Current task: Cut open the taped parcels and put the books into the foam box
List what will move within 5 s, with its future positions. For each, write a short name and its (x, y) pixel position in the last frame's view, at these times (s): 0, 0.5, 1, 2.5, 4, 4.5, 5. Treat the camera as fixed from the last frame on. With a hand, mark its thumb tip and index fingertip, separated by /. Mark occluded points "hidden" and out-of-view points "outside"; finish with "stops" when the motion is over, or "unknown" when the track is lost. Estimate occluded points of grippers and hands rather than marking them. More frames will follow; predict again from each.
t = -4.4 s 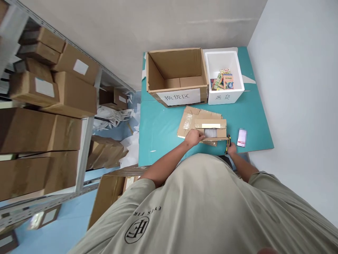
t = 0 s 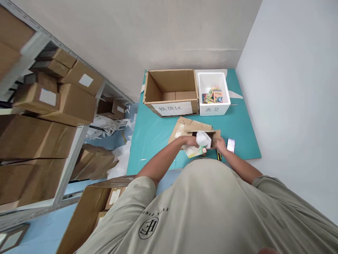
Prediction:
small taped cardboard parcel: (208, 137) (201, 139) (201, 138) (190, 130) (196, 136) stops
small green and yellow book: (195, 150) (184, 142) (186, 138) (164, 126) (164, 150) (173, 153) (173, 152)
white foam wrapping sheet: (202, 140) (187, 131) (182, 129) (149, 118) (149, 147) (161, 151) (159, 149)
left hand: (197, 149)/(199, 145) (186, 139)/(184, 136) (186, 134)/(182, 134) (161, 121)/(155, 118) (161, 145)/(160, 146) (171, 150)/(168, 150) (172, 148)/(168, 147)
right hand: (214, 139)/(214, 138) (213, 139)/(214, 139) (212, 138)/(212, 137) (202, 131)/(204, 131) (205, 131)/(208, 130) unknown

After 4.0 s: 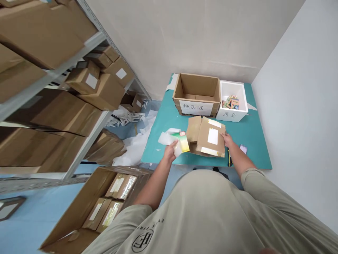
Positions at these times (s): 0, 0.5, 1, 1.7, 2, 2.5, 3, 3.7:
small taped cardboard parcel: (210, 137) (210, 137) (210, 137) (216, 130) stops
small green and yellow book: (181, 143) (187, 148) (189, 147) (206, 139) (210, 148) (215, 149) (215, 146) (223, 144)
white foam wrapping sheet: (169, 138) (177, 145) (178, 141) (188, 132) (189, 138) (192, 141) (189, 135) (204, 140)
left hand: (180, 138)/(178, 139) (187, 145)/(183, 145) (189, 142)/(185, 141) (195, 136)/(191, 133) (188, 143)/(186, 141) (183, 144)/(181, 142) (181, 137)/(182, 137) (195, 141)/(190, 138)

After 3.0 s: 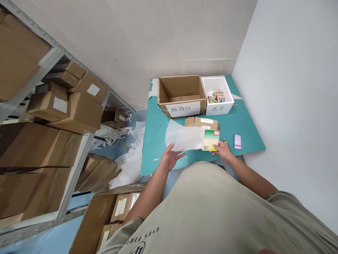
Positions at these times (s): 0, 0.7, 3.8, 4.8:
small green and yellow book: (211, 140) (218, 137) (209, 133) (222, 119)
white foam wrapping sheet: (183, 137) (198, 138) (132, 156) (132, 156)
left hand: (176, 140)/(177, 140) (190, 141)/(185, 139) (172, 152)/(170, 153) (224, 135)/(219, 126)
right hand: (209, 144)/(210, 143) (217, 140)/(217, 139) (209, 138)/(210, 135) (232, 110)/(213, 118)

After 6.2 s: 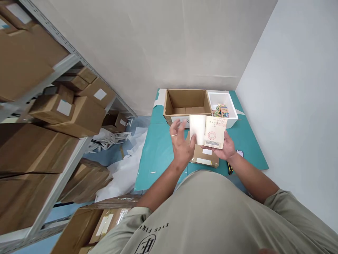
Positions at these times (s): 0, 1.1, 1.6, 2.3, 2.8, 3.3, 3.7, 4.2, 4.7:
small green and yellow book: (209, 132) (223, 125) (219, 127) (222, 129) (224, 129) (223, 130) stops
left hand: (196, 132)/(188, 122) (213, 131)/(197, 122) (232, 144)/(224, 138) (225, 138)/(221, 142) (215, 134)/(211, 140) (213, 134)/(205, 144) (211, 136)/(200, 132) (213, 137)/(204, 137) (214, 136)/(205, 144)
right hand: (220, 127)/(208, 125) (239, 119)/(223, 119) (236, 121)/(219, 122) (237, 124)/(220, 128) (238, 124)/(224, 122) (239, 126)/(224, 124) (238, 126)/(222, 124) (236, 124)/(221, 124) (236, 124)/(220, 123)

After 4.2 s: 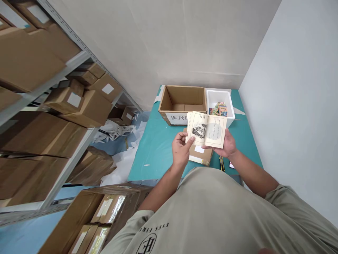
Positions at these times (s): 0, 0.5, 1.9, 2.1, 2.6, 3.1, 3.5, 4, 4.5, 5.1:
left hand: (195, 136)/(190, 135) (195, 135)/(189, 142) (196, 133)/(192, 138) (195, 133)/(192, 138) (195, 134)/(193, 139) (190, 132)/(194, 137) (190, 133)/(194, 137) (190, 133)/(193, 137) (194, 135)/(189, 136) (194, 135)/(189, 136)

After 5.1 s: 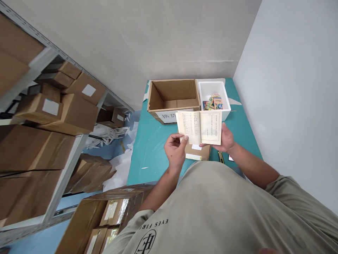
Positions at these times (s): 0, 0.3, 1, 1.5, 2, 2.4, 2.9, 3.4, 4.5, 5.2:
small taped cardboard parcel: (198, 151) (198, 151) (198, 151) (198, 151) (198, 151) (198, 151) (198, 151) (198, 151) (198, 151) (194, 141)
small green and yellow book: (200, 128) (201, 128) (201, 129) (201, 129) (202, 130) (205, 133) (208, 134) (208, 134) (218, 103) (218, 103)
left hand: (187, 135)/(183, 137) (187, 135)/(185, 136) (184, 136)/(184, 138) (185, 136)/(185, 139) (187, 140)/(187, 141) (192, 148)/(191, 150) (191, 152)/(190, 155) (192, 154)/(188, 156) (193, 155)/(192, 147) (181, 146)/(170, 145)
right hand: (216, 117)/(200, 118) (217, 117)/(201, 118) (217, 118)/(202, 119) (217, 119)/(202, 120) (218, 120)/(203, 121) (220, 123)/(202, 125) (222, 122)/(199, 126) (218, 123)/(200, 127) (224, 118)/(228, 116) (208, 150)/(215, 146)

